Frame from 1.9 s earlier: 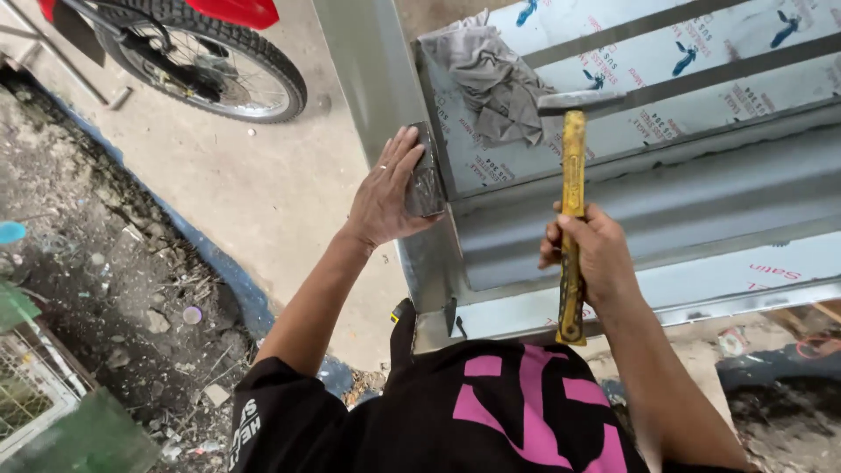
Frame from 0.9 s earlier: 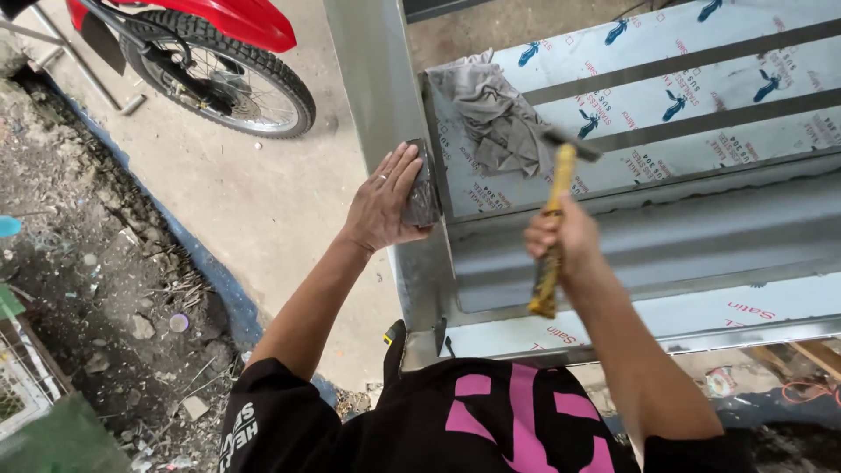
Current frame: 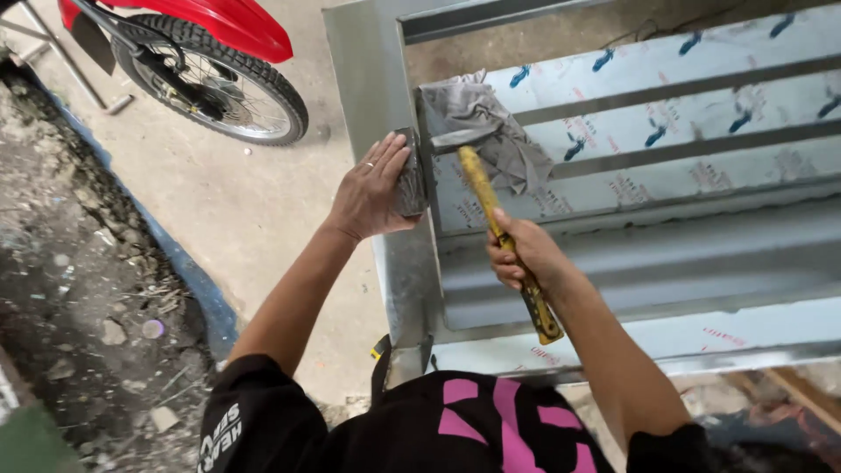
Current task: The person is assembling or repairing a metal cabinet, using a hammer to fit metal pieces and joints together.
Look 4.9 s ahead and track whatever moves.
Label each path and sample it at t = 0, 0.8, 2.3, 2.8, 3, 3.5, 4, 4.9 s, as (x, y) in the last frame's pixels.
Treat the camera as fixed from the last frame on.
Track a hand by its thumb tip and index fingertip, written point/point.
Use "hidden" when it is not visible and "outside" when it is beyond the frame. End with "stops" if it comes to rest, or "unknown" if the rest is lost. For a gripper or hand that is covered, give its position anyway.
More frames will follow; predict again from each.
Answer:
yellow-handled hammer: (495, 217) (508, 196) (474, 235) (488, 194) (473, 179) (481, 177) (466, 157) (447, 139)
dark steel block: (409, 175) (407, 149) (375, 148) (381, 126) (384, 112) (393, 97) (391, 90) (386, 66)
left hand: (421, 217)/(406, 152) (415, 182)/(402, 118) (384, 187)/(368, 113) (388, 162)/(382, 92) (392, 146)/(390, 76) (397, 133)/(392, 61) (399, 127)/(390, 51) (393, 103)/(382, 27)
right hand: (503, 212)/(497, 244) (508, 175)/(502, 202) (455, 254)/(478, 260) (471, 186)/(485, 209) (455, 175)/(470, 193) (456, 168)/(465, 182) (453, 161)/(462, 174) (434, 143)/(447, 143)

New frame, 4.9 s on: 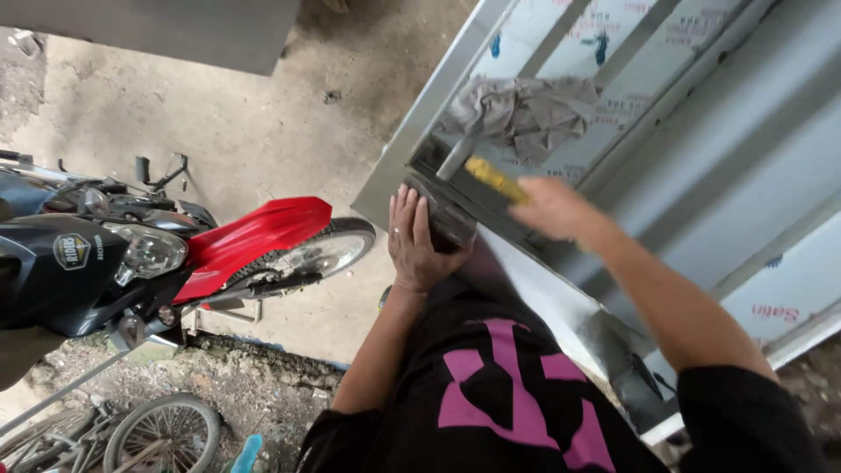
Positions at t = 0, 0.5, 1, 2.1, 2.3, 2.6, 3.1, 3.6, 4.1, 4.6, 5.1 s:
yellow-handled hammer: (518, 194) (539, 166) (519, 167) (559, 180) (559, 205) (558, 205) (556, 224) (661, 203) (588, 254) (641, 245) (629, 284)
dark steel block: (444, 214) (430, 202) (422, 197) (447, 218) (457, 229) (464, 235) (468, 233) (489, 249) (506, 260) (525, 276) (548, 288)
left hand: (469, 229)/(422, 197) (457, 220)/(410, 187) (448, 212)/(397, 178) (473, 232)/(425, 199) (479, 240)/(434, 206) (486, 244)/(443, 211) (493, 246)/(451, 213) (512, 259)/(469, 229) (527, 270)/(489, 241) (542, 286)/(506, 256) (567, 300)/(530, 270)
right hand: (512, 208)/(520, 196) (513, 189)/(522, 191) (504, 184)/(516, 182) (540, 202)/(551, 199) (548, 210)/(564, 202) (554, 213)/(566, 205) (554, 235)/(566, 224) (626, 214)/(646, 230) (593, 247)/(606, 249) (620, 256)/(636, 262) (634, 278)/(647, 281)

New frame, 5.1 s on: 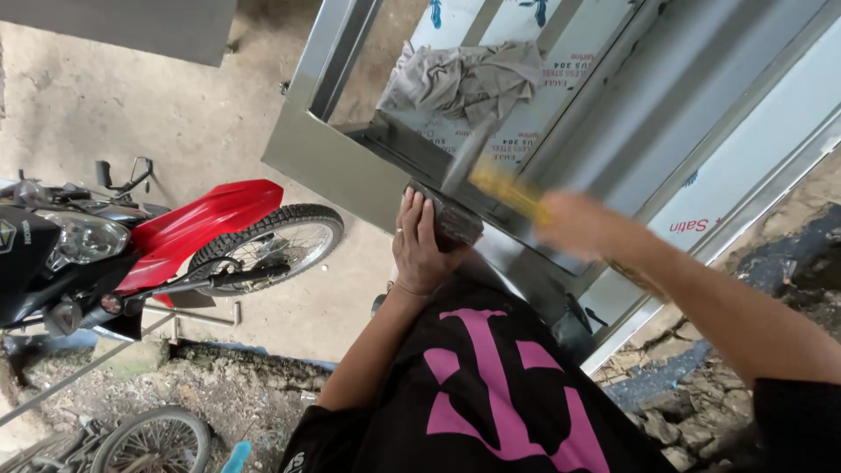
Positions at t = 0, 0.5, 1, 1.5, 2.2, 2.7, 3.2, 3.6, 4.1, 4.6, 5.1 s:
yellow-handled hammer: (541, 213) (571, 200) (597, 179) (596, 220) (657, 190) (622, 258) (640, 254) (686, 257) (668, 249) (651, 276) (636, 298)
dark steel block: (451, 218) (460, 223) (469, 229) (473, 229) (486, 236) (498, 243) (507, 243) (510, 241) (510, 238) (512, 241) (527, 249)
left hand: (475, 231)/(426, 198) (485, 234)/(437, 203) (491, 243)/(449, 211) (496, 244)/(453, 211) (502, 257)/(464, 218) (500, 253)/(477, 223) (501, 251)/(490, 222) (488, 248)/(509, 212) (487, 240)/(506, 215) (489, 244)/(508, 216) (504, 251)/(528, 220)
right hand: (544, 205)/(559, 208) (553, 211)/(567, 212) (565, 217)/(579, 223) (583, 233)/(592, 234) (616, 214)/(629, 224) (607, 265)/(617, 270) (624, 275)/(637, 275) (671, 263)/(690, 271) (649, 267)/(654, 265) (645, 273)/(651, 274) (655, 278)/(656, 283)

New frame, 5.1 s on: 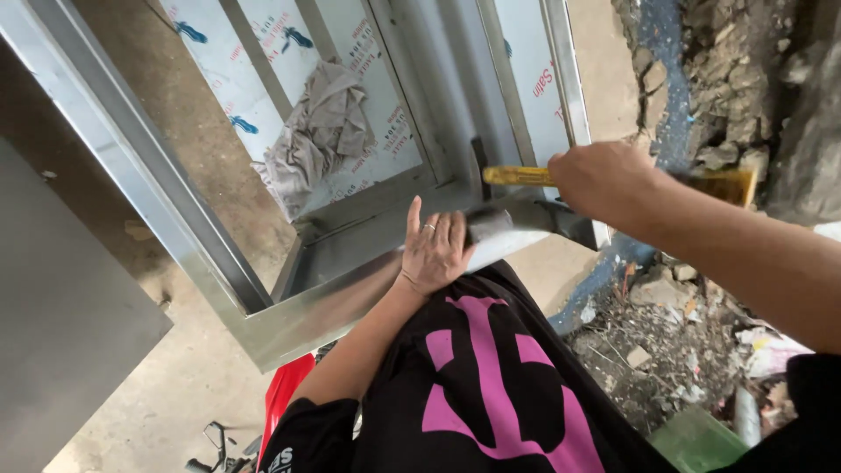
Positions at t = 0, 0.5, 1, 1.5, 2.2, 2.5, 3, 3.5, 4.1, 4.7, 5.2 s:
yellow-handled hammer: (578, 179) (592, 132) (607, 137) (615, 155) (612, 148) (627, 136) (673, 132) (650, 148) (623, 92) (622, 154) (591, 112)
dark steel block: (481, 225) (496, 214) (500, 214) (513, 209) (517, 203) (519, 205) (548, 228) (540, 225) (538, 206) (534, 208) (529, 210)
left hand: (471, 242)/(458, 210) (483, 233)/(471, 205) (486, 233)/(476, 207) (498, 227)/(486, 206) (503, 225)/(492, 203) (503, 225)/(493, 201) (568, 231)/(528, 223) (567, 211)/(518, 232) (558, 203)/(520, 216) (552, 201)/(513, 217) (545, 204)/(508, 218)
right hand: (573, 156)/(578, 153) (587, 152)/(597, 145) (591, 149)/(604, 142) (607, 160)/(622, 157) (603, 161)/(613, 157) (625, 140)/(631, 134) (681, 152)/(680, 153) (647, 154)/(599, 119) (614, 110)/(565, 96) (595, 147)/(556, 124) (578, 133)/(539, 115)

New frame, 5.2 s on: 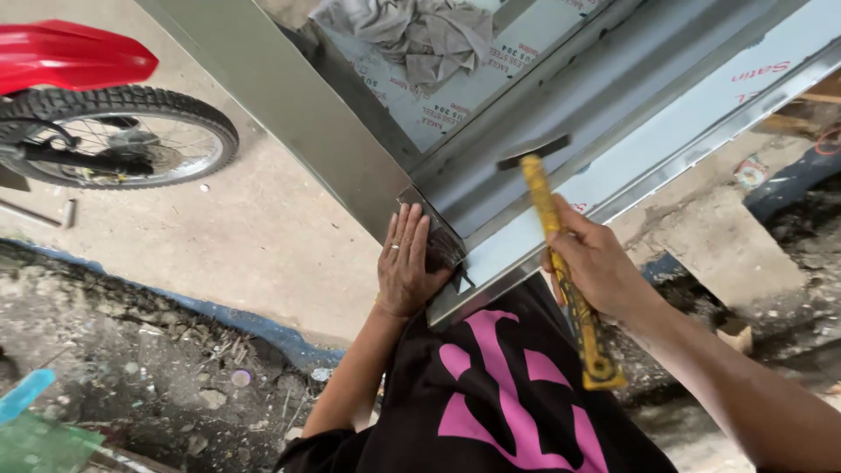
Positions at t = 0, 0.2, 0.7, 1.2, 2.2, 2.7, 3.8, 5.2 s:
yellow-handled hammer: (556, 243) (519, 265) (525, 232) (508, 240) (495, 220) (474, 220) (476, 188) (425, 158)
dark steel block: (436, 234) (431, 231) (421, 216) (411, 211) (390, 194) (381, 191) (353, 164) (325, 130)
left hand: (446, 250)/(423, 213) (443, 249)/(417, 210) (432, 249)/(410, 201) (425, 244)/(400, 193) (413, 221)/(376, 176) (407, 219)/(366, 172) (380, 198)/(337, 144) (352, 168)/(305, 107)
right hand: (537, 238)/(535, 201) (517, 258)/(508, 212) (508, 246)/(498, 209) (509, 238)/(502, 194) (491, 223)/(486, 175) (486, 214)/(482, 164) (462, 191)/(457, 136) (420, 161)/(415, 107)

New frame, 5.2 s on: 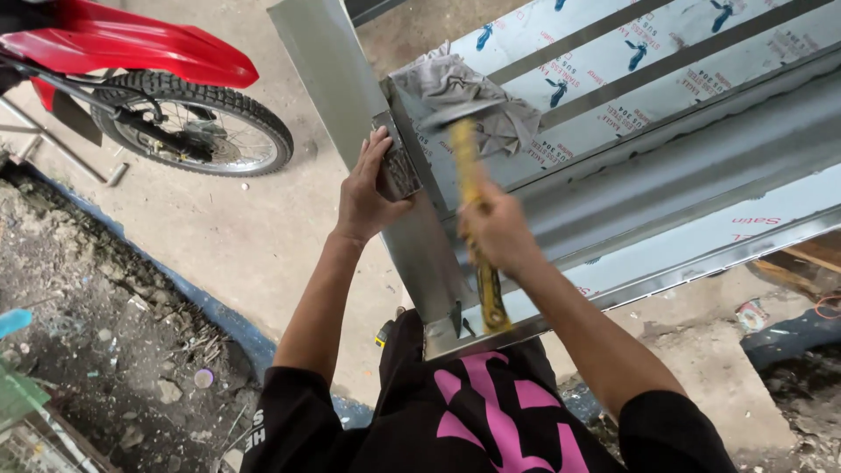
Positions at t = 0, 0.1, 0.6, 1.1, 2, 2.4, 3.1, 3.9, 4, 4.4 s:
yellow-handled hammer: (473, 204) (476, 201) (479, 172) (463, 173) (480, 143) (455, 159) (454, 134) (454, 103) (434, 121) (458, 120)
dark steel block: (397, 160) (393, 156) (383, 141) (379, 122) (374, 114) (376, 112) (361, 91) (350, 66) (348, 70) (351, 55)
left hand: (407, 197)/(389, 138) (405, 191)/(385, 132) (397, 176)/(373, 118) (392, 165)/(365, 99) (392, 154)/(363, 90) (390, 149)/(363, 87) (380, 128)/(351, 64) (373, 108)/(338, 40) (371, 108)/(338, 39) (373, 95)/(338, 28)
right hand: (469, 205)/(476, 163) (470, 201)/(476, 158) (453, 194)/(467, 137) (448, 191)/(458, 130) (461, 143)/(467, 166) (457, 146)/(464, 167) (440, 136)/(450, 155) (435, 108)/(445, 130) (426, 116)/(437, 136) (435, 131)/(446, 148)

